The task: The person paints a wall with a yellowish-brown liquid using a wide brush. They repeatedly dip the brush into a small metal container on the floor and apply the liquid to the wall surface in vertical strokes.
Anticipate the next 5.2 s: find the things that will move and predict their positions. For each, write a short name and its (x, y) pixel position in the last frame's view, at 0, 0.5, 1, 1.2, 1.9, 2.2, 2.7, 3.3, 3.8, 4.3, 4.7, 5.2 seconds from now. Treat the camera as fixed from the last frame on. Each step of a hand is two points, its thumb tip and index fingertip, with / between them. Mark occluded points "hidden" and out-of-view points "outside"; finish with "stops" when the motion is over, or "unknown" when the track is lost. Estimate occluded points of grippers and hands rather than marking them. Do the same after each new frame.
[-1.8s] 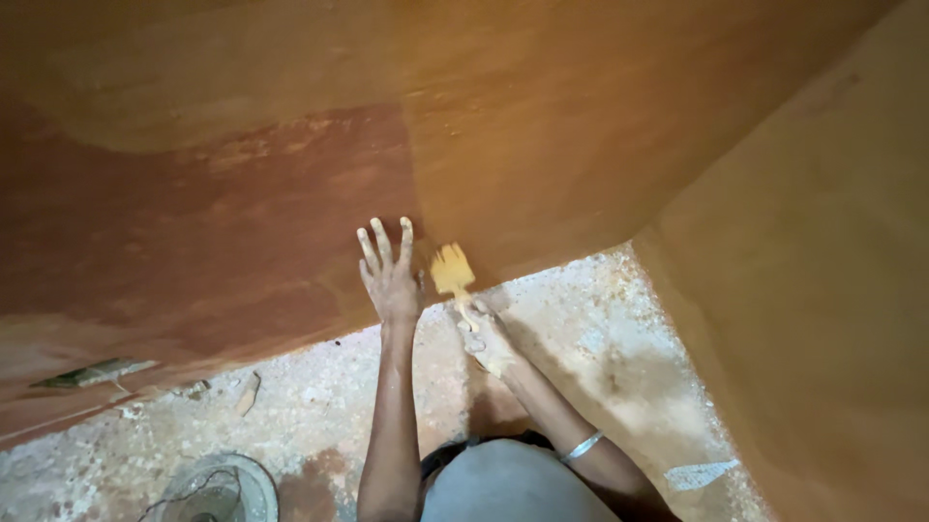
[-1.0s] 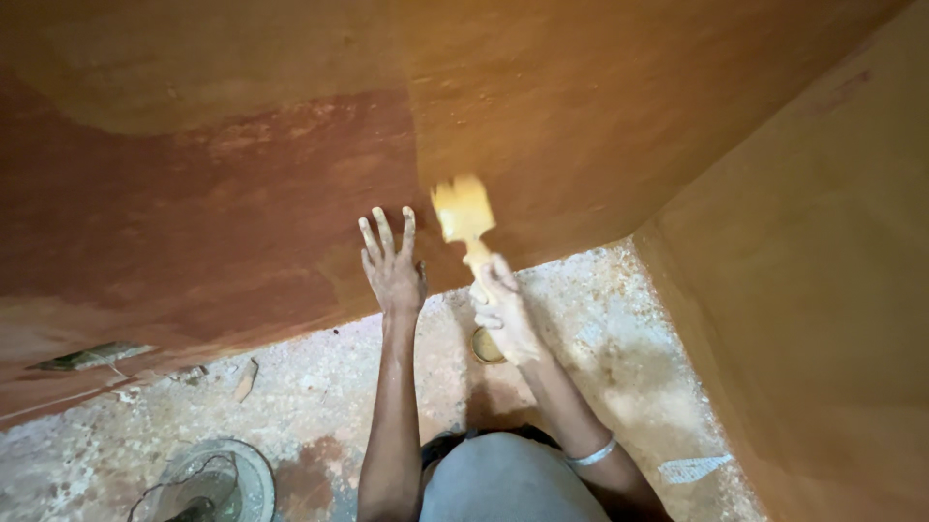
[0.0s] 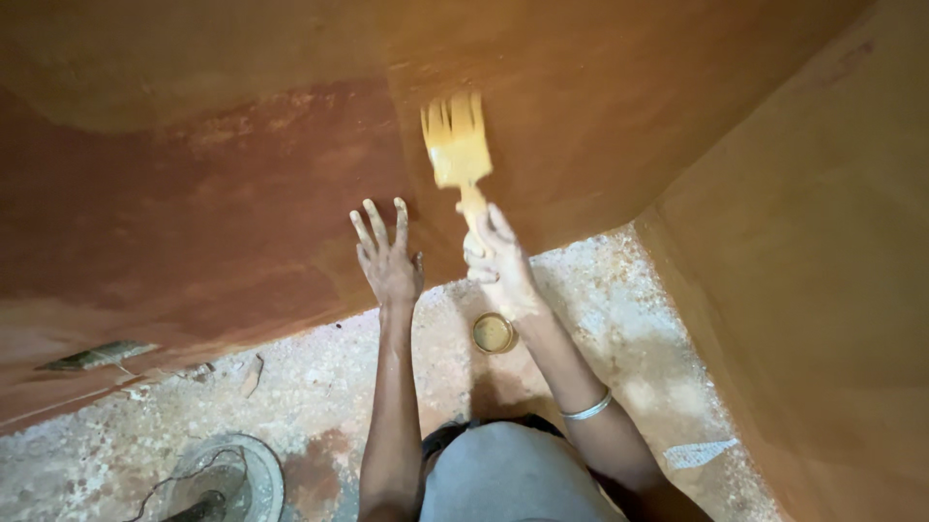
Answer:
wide yellow paint brush: (463, 164) (464, 199) (464, 262) (465, 194) (463, 218) (463, 198) (475, 160) (464, 252) (466, 187) (474, 138) (460, 218) (488, 115)
left hand: (418, 256)/(399, 200) (414, 258)/(399, 201) (418, 257)/(402, 199) (413, 259)/(399, 202) (416, 257)/(400, 202) (415, 257)/(399, 202) (407, 222)/(396, 191) (390, 144)/(367, 116) (390, 147)/(369, 119) stops
right hand: (484, 225)/(466, 214) (493, 252)/(476, 244) (474, 278)/(467, 279) (495, 251)/(478, 243) (485, 261)/(473, 258) (486, 247)/(473, 238) (507, 231)/(482, 219) (472, 273)/(472, 280) (491, 237)/(472, 233) (514, 222)/(490, 199) (484, 266)/(470, 260) (523, 205)/(490, 183)

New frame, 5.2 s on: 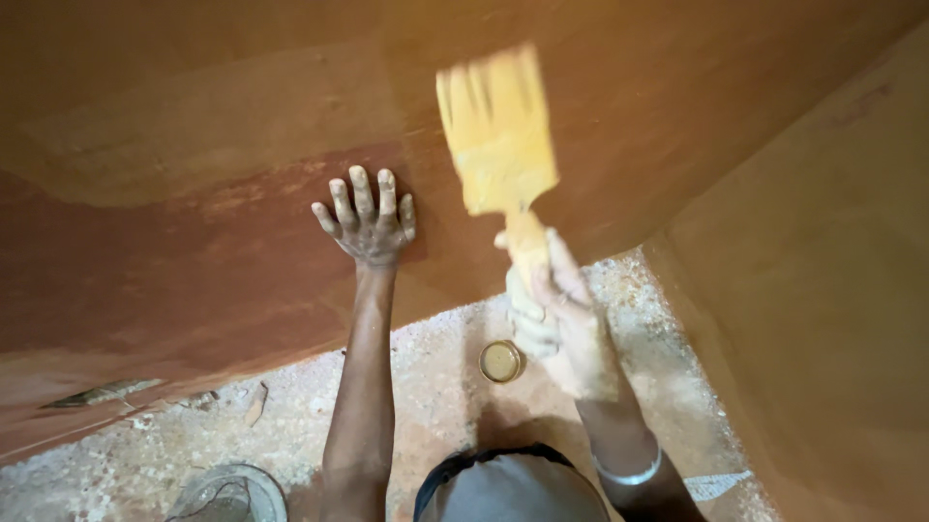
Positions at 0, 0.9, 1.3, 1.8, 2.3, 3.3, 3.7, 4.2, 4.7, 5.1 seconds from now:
wide yellow paint brush: (508, 177) (495, 176) (469, 307) (480, 211) (473, 236) (487, 238) (499, 243) (481, 290) (497, 184) (473, 295)
right hand: (545, 269)/(510, 242) (523, 267)/(496, 238) (479, 325)/(477, 329) (505, 280)/(485, 264) (510, 303)/(489, 292) (510, 290)/(497, 286) (529, 287)/(511, 286) (496, 319)/(497, 322) (534, 273)/(506, 253) (487, 325)/(480, 325)

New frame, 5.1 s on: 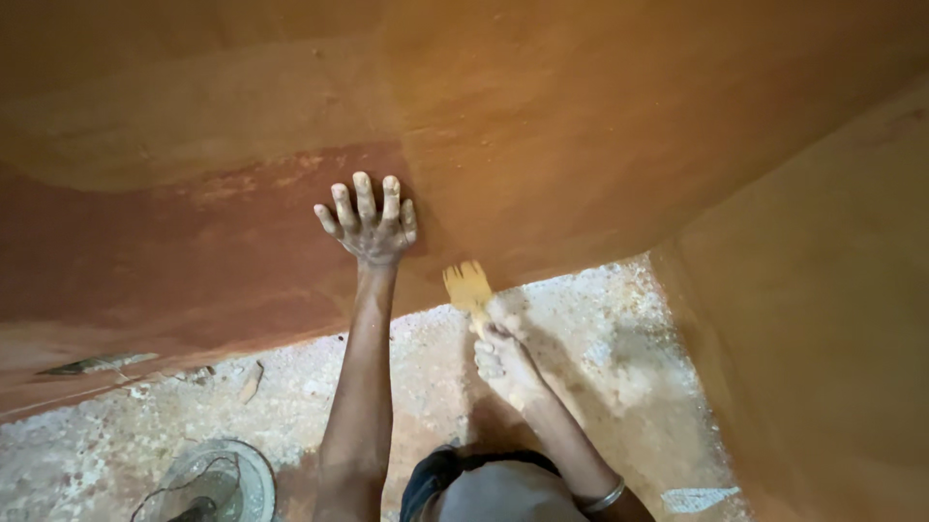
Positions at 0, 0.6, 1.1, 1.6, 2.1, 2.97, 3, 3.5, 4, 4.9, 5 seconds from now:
wide yellow paint brush: (472, 296) (476, 244) (511, 200) (475, 296) (482, 256) (466, 313) (465, 312) (462, 275) (477, 257) (463, 277) (470, 312)
left hand: (405, 199)/(392, 177) (408, 202)/(393, 179) (405, 201)/(392, 179) (404, 206)/(389, 181) (403, 204)/(391, 180) (389, 275)/(397, 234) (389, 275)/(397, 233) (391, 274)/(401, 232) (388, 275)/(398, 230) (390, 278)/(400, 233) (393, 285)/(399, 238)
right hand: (484, 327)/(477, 327) (501, 304)/(480, 295) (544, 302)/(514, 264) (480, 327)/(477, 326) (498, 299)/(487, 299) (474, 325)/(468, 330) (472, 327)/(466, 331) (479, 320)/(470, 312) (493, 317)/(479, 302) (478, 315)/(469, 306) (482, 331)/(475, 328)

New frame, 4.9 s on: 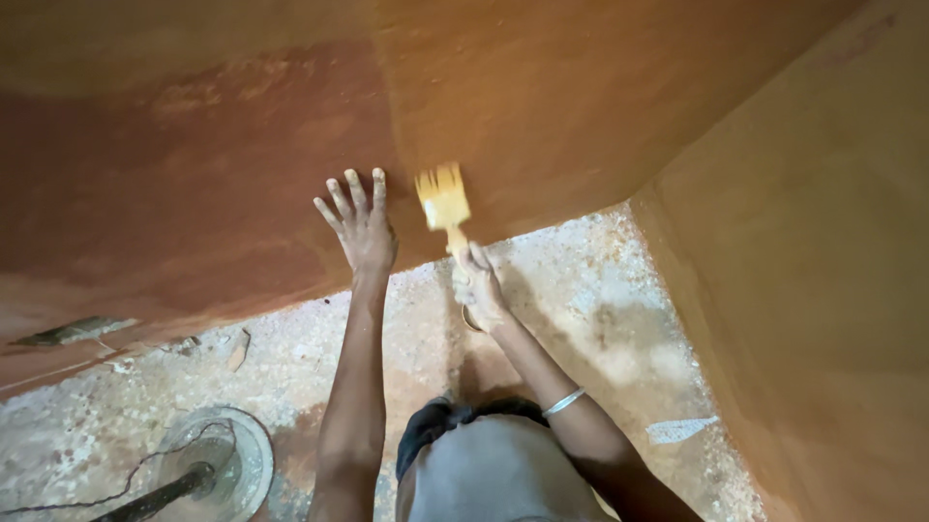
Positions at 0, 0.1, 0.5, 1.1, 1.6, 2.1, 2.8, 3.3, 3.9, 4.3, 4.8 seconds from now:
wide yellow paint brush: (447, 213) (456, 253) (485, 299) (490, 306) (494, 317) (519, 334) (496, 314) (506, 326) (501, 321) (502, 328) (500, 316)
left hand: (372, 219)/(379, 170) (376, 226)/(378, 174) (425, 320)/(418, 316) (461, 337)/(456, 331) (471, 340)/(459, 343) (475, 341)/(463, 347) (473, 341)/(461, 348) (467, 349)/(458, 351) (470, 349)/(460, 350) (473, 341)/(461, 346) (475, 341)/(462, 346)
right hand: (464, 250)/(454, 243) (469, 271)/(462, 269) (508, 318)/(513, 306) (494, 318)/(498, 318) (510, 319)/(510, 316) (544, 335)/(540, 334) (524, 333)/(519, 326) (536, 343)/(528, 332) (524, 341)/(528, 326) (531, 349)/(527, 331) (527, 339)/(519, 319)

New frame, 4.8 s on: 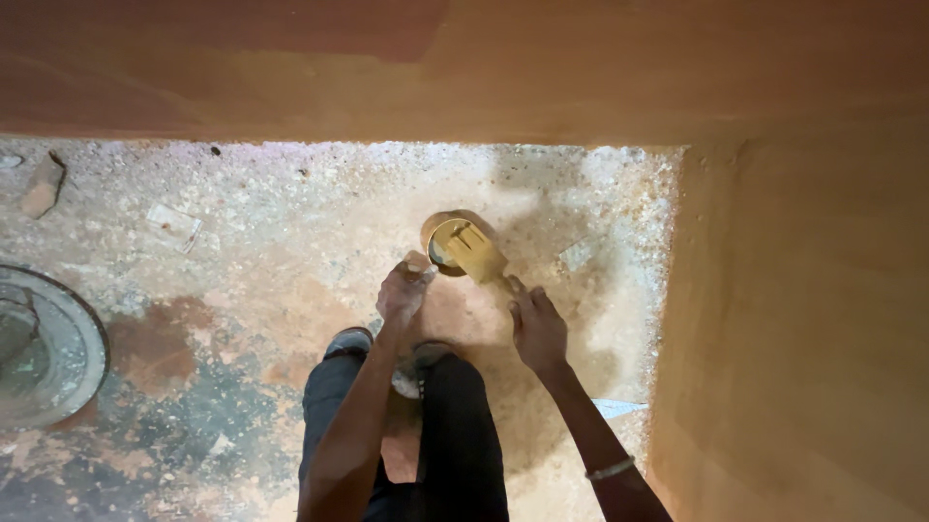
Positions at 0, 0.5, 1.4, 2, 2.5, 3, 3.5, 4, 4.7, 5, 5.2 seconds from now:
wide yellow paint brush: (486, 264) (494, 283) (471, 290) (810, 183) (764, 123) (736, 143) (500, 124) hidden hidden outside (498, 166)
left hand: (437, 271)/(417, 268) (437, 271)/(418, 269) (414, 236)/(398, 207) unknown
right hand: (512, 306)/(511, 278) (518, 319)/(522, 299) (488, 340)/(489, 330) (762, 458)/(639, 379) (718, 403)/(628, 332) (679, 420)/(600, 291) (510, 240)/(463, 255) (753, 29)/(597, 60) unknown

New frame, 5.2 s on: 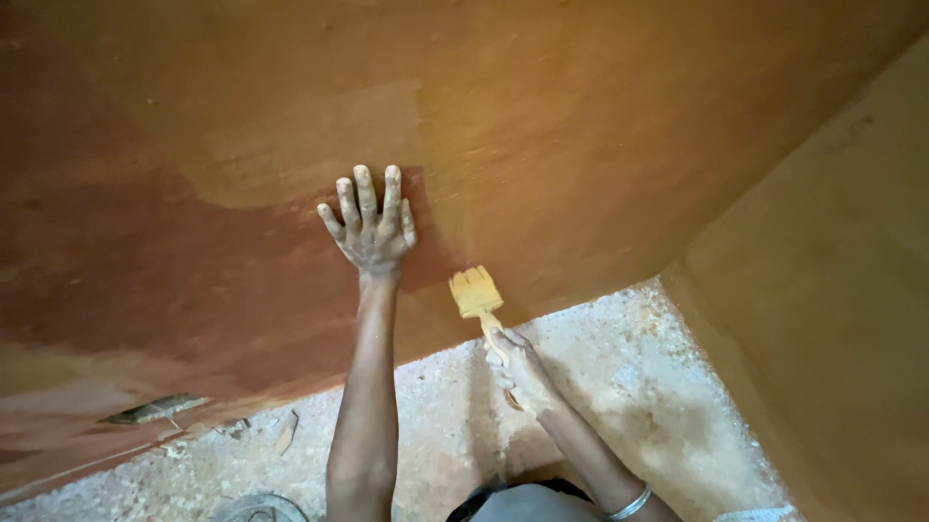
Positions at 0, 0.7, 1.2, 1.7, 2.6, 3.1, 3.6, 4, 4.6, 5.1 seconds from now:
wide yellow paint brush: (480, 303) (482, 286) (504, 150) (486, 293) (483, 255) (467, 219) (486, 186) (468, 242) (492, 187) (478, 310)
left hand: (401, 197)/(393, 167) (402, 201)/(394, 175) (403, 204)/(393, 176) (402, 202)/(393, 175) (401, 207)/(392, 181) (402, 206)/(393, 181) (402, 207)/(392, 181) (403, 208)/(394, 182) (404, 209)/(392, 183) (425, 262)/(405, 218)
right hand: (489, 328)/(488, 341) (494, 310)/(488, 322) (533, 237)/(506, 240) (500, 319)/(493, 320) (505, 295)/(496, 306) (490, 275)/(478, 284) (519, 268)/(495, 263) (491, 298)/(480, 306) (520, 262)/(501, 266) (489, 333)/(480, 335)

